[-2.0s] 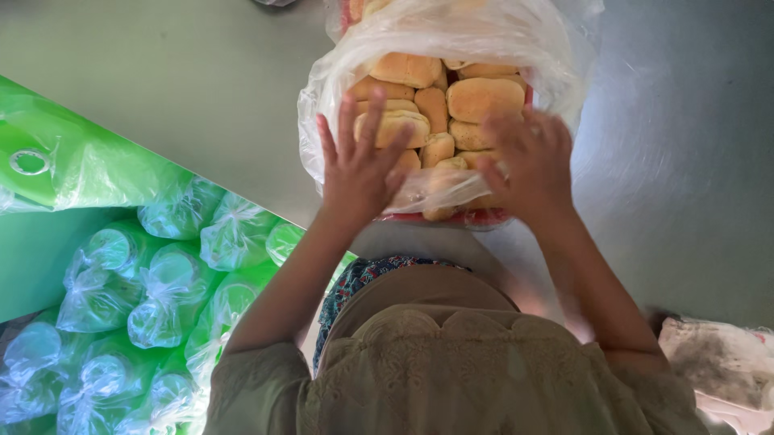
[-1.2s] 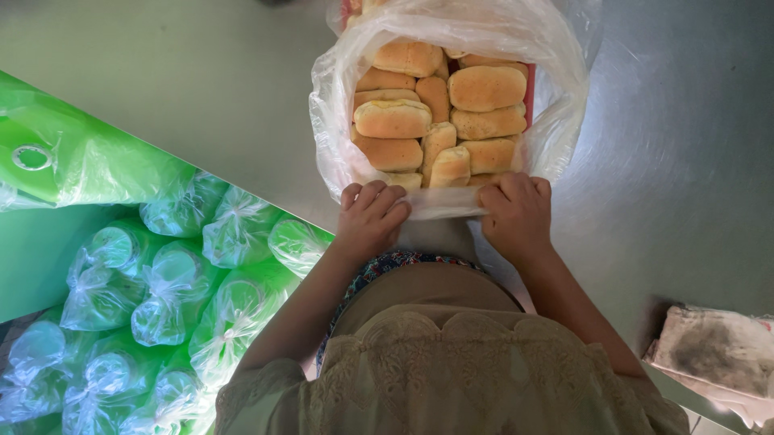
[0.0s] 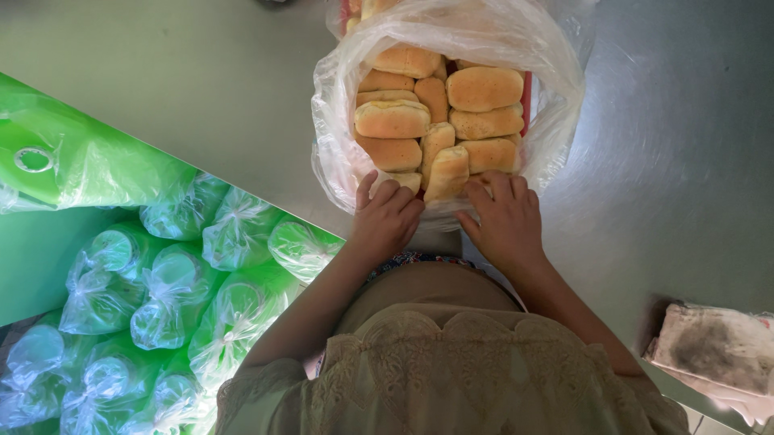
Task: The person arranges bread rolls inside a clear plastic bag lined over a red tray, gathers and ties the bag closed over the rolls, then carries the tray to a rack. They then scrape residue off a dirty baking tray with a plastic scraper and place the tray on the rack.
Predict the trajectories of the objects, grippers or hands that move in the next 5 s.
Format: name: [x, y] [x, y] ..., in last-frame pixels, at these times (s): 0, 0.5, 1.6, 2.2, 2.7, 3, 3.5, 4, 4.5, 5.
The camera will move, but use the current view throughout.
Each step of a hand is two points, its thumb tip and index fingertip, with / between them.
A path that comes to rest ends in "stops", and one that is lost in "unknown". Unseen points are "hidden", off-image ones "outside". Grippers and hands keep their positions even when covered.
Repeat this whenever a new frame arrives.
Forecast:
large clear plastic bag: [449, 92] [454, 94] [463, 83] [457, 72] [455, 64] [455, 63] [455, 62] [463, 63] [469, 70] [466, 69]
left hand: [417, 214]/[421, 206] [418, 220]/[416, 217] [380, 145]/[372, 129] [363, 128]/[346, 88] [358, 124]/[334, 66] [376, 112]/[384, 103] [365, 68]/[373, 69] [357, 83]/[368, 76] [348, 82]/[352, 104] [379, 94]/[383, 91]
right hand: [462, 218]/[469, 194] [474, 220]/[474, 205] [523, 141]/[532, 124] [515, 127]/[520, 115] [550, 89]/[608, 7] [528, 98]/[538, 77] [472, 117]/[463, 90] [495, 76]/[519, 17] [505, 111]/[534, 48] [503, 125]/[534, 73]

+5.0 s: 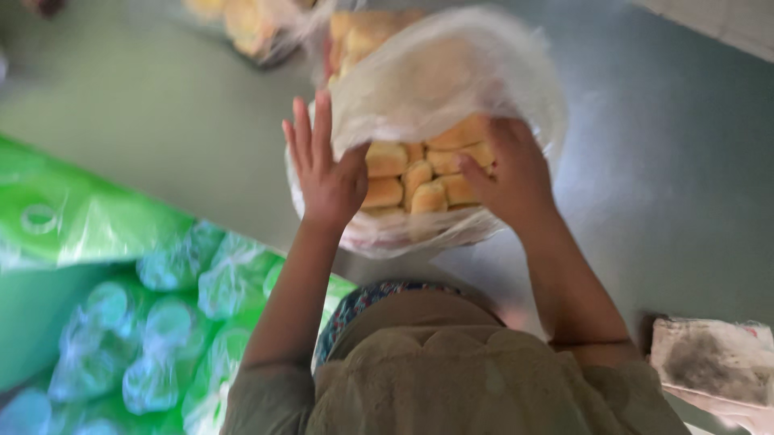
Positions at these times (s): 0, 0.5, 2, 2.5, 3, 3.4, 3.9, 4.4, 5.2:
large clear plastic bag: [426, 124] [419, 117] [414, 118] [407, 126] [411, 132] [417, 133] [415, 135] [417, 137] [423, 131]
left hand: [362, 149]/[364, 147] [344, 134]/[359, 92] [339, 139]/[343, 146] [348, 169]/[363, 138] [397, 244]/[396, 240] [409, 285]/[400, 271] [394, 276]/[397, 272] [394, 277]/[404, 269] [364, 186]/[357, 168]
right hand: [461, 162]/[477, 122] [452, 124]/[459, 58] [476, 89]/[454, 44] [442, 221]/[439, 190] [461, 241]/[454, 230] [462, 251]/[458, 257] [435, 276]/[448, 263] [445, 257]/[447, 253] [454, 212]/[451, 170]

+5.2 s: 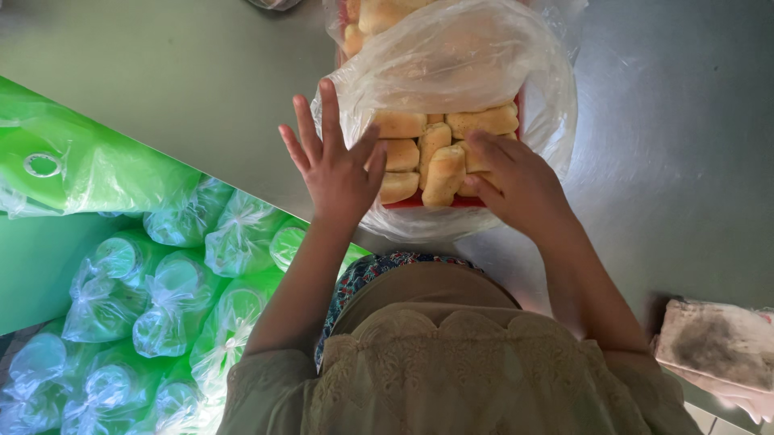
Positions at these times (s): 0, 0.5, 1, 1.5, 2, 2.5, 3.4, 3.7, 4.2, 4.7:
large clear plastic bag: [447, 94] [456, 85] [455, 83] [452, 84] [455, 85] [464, 93] [461, 116] [471, 121] [451, 127] [447, 119]
left hand: [382, 147]/[376, 128] [356, 136]/[336, 114] [362, 134]/[340, 104] [368, 133]/[346, 98] [378, 127]/[365, 92] [356, 141]/[356, 125] [329, 138]/[326, 123] [312, 154]/[306, 141] [311, 219]/[327, 189] [313, 165]/[312, 135]
right hand: [471, 181]/[472, 137] [497, 138]/[523, 84] [470, 105]/[475, 54] [494, 81]/[483, 75] [491, 72]/[487, 50] [517, 138]/[509, 113] [595, 131]/[643, 91] [639, 143]/[659, 117] [579, 225]/[570, 168] [501, 193]/[479, 147]

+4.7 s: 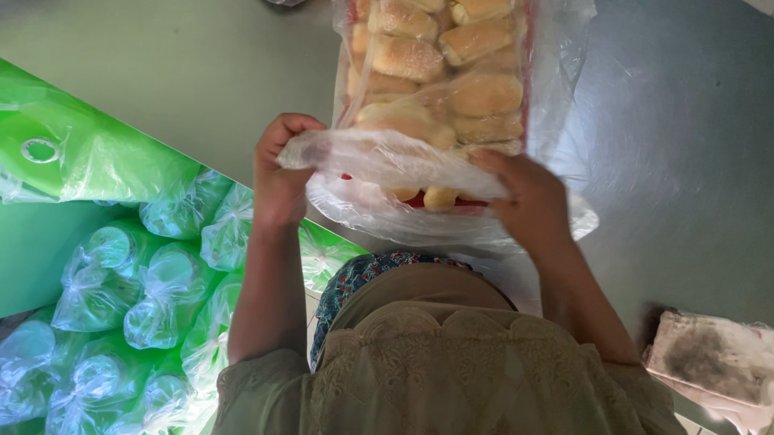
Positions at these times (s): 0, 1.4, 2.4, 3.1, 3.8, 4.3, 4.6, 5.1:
large clear plastic bag: [450, 121] [448, 133] [446, 112] [437, 78] [422, 67] [411, 48] [413, 30] [421, 21]
left hand: [316, 162]/[316, 132] [362, 227]/[315, 168] [371, 220]/[369, 211] [344, 224]/[351, 219] [250, 187]/[233, 175] [360, 162]/[364, 153] [379, 159]/[379, 121] [338, 87]/[357, 62]
right hand: [501, 197]/[482, 150] [555, 196]/[562, 178] [541, 242]/[536, 223] [548, 237]/[567, 186] [594, 203]/[611, 189] [456, 166]/[460, 143] [460, 160]/[454, 156] [440, 88]/[448, 59]

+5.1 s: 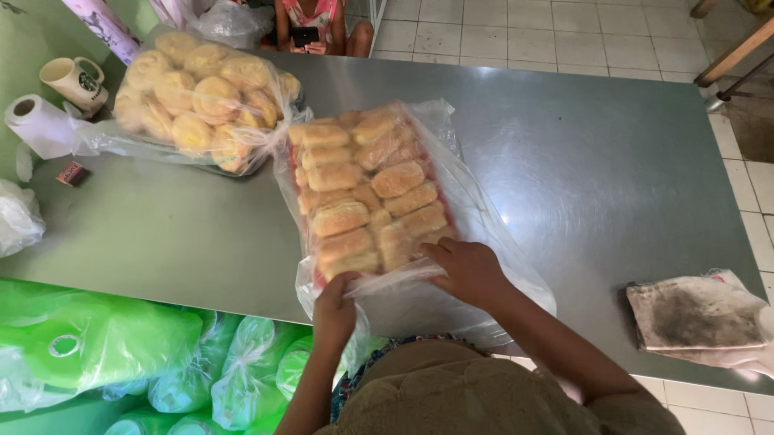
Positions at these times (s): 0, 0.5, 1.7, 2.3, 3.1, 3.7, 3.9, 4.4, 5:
left hand: [347, 298]/[357, 274] [325, 302]/[322, 287] [311, 234]/[286, 215] [320, 235]/[322, 214] [342, 241]/[341, 221] [319, 244]/[331, 226] [321, 248]/[333, 226] [326, 252]/[339, 225] [336, 247]/[332, 225]
right hand: [431, 276]/[428, 253] [434, 228]/[418, 204] [408, 200]/[393, 194] [410, 212]/[391, 204] [397, 192]/[382, 162] [422, 215]/[412, 199] [431, 217]/[420, 205] [445, 219]/[432, 206] [440, 219]/[428, 194]

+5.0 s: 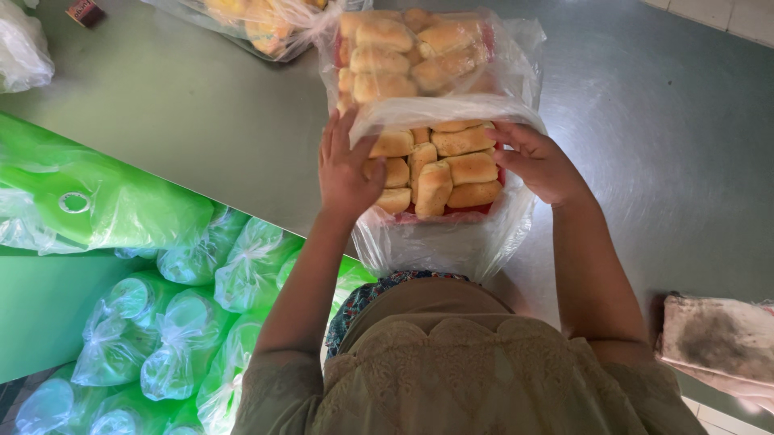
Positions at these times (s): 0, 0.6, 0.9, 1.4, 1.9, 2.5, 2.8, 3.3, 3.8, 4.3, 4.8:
large clear plastic bag: [433, 137] [429, 136] [429, 135] [431, 137] [433, 134] [434, 133] [434, 132] [429, 141] [439, 151] [431, 148] [427, 145]
left hand: [375, 158]/[378, 130] [395, 94]/[406, 97] [389, 94]/[394, 97] [358, 105]/[373, 106] [384, 156]/[349, 109] [364, 164]/[370, 124] [346, 159]/[354, 126] [337, 163]/[341, 129] [344, 162]/[351, 129] [386, 166]/[397, 143] [364, 104]/[360, 109]
right hand: [501, 156]/[495, 122] [487, 155]/[483, 117] [478, 157]/[473, 115] [479, 161]/[478, 122] [485, 161]/[497, 108] [491, 158]/[502, 102] [475, 140]/[485, 81] [479, 134]/[488, 79] [454, 154]/[454, 101] [447, 161]/[449, 99] [427, 189]/[406, 160]

